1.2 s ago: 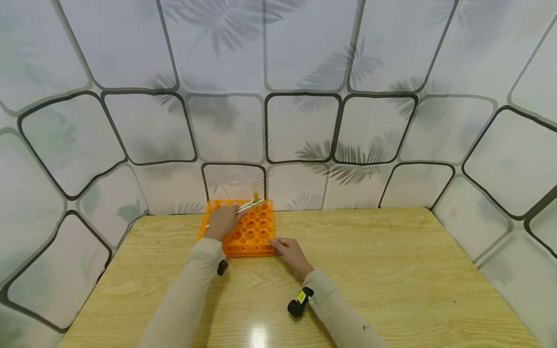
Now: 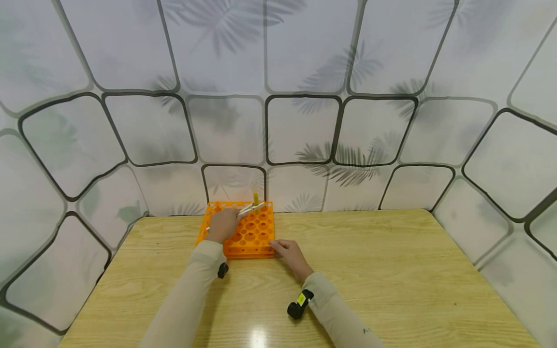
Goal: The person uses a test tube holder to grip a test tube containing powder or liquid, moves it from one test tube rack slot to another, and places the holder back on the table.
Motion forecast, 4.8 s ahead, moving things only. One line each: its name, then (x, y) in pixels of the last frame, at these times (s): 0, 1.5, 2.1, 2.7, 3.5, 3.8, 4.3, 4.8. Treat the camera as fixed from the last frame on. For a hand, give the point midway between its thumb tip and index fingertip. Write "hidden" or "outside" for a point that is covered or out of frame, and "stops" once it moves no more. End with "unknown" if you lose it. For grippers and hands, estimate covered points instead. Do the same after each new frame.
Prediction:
wooden test tube holder: (244, 212) (242, 206) (242, 205) (243, 205) (243, 200) stops
left hand: (245, 218) (241, 216) (242, 216) (242, 213) (241, 210) stops

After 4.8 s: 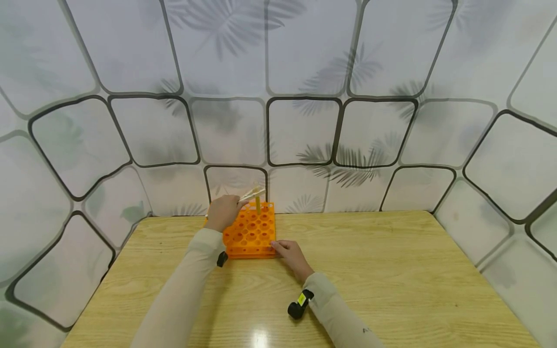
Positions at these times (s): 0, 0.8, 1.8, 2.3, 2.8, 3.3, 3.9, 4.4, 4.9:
wooden test tube holder: (245, 197) (243, 195) (244, 192) (244, 190) (244, 189) (244, 188) (244, 186) (241, 186) (237, 185)
left hand: (242, 208) (241, 205) (241, 202) (241, 200) (241, 200) (241, 199) (241, 197) (239, 196) (235, 196)

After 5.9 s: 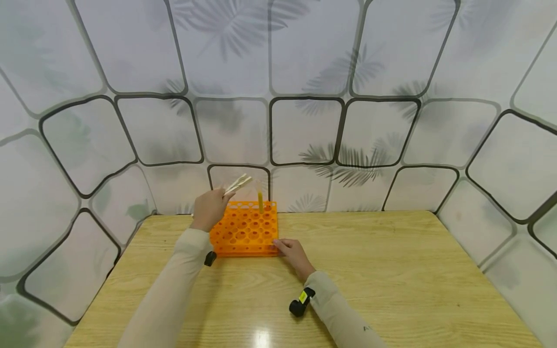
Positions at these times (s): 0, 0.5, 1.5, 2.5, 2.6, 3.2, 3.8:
wooden test tube holder: (231, 190) (224, 196) (214, 210) (208, 215) (207, 215) (203, 216) (199, 217)
left hand: (229, 201) (222, 206) (214, 217) (208, 222) (207, 223) (205, 224) (201, 222)

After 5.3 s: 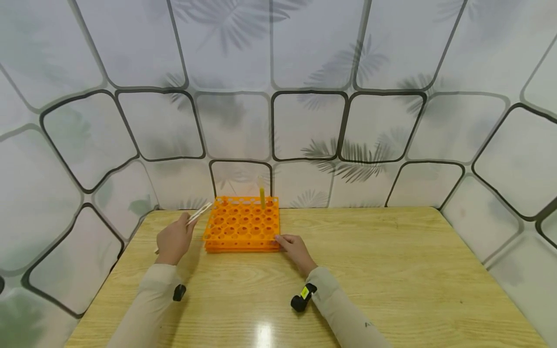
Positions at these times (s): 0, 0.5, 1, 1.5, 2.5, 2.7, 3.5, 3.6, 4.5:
wooden test tube holder: (192, 218) (191, 222) (190, 226) (188, 230) (189, 241) (189, 240) (187, 244) stops
left hand: (193, 220) (191, 225) (190, 230) (189, 235) (186, 249) (186, 250) stops

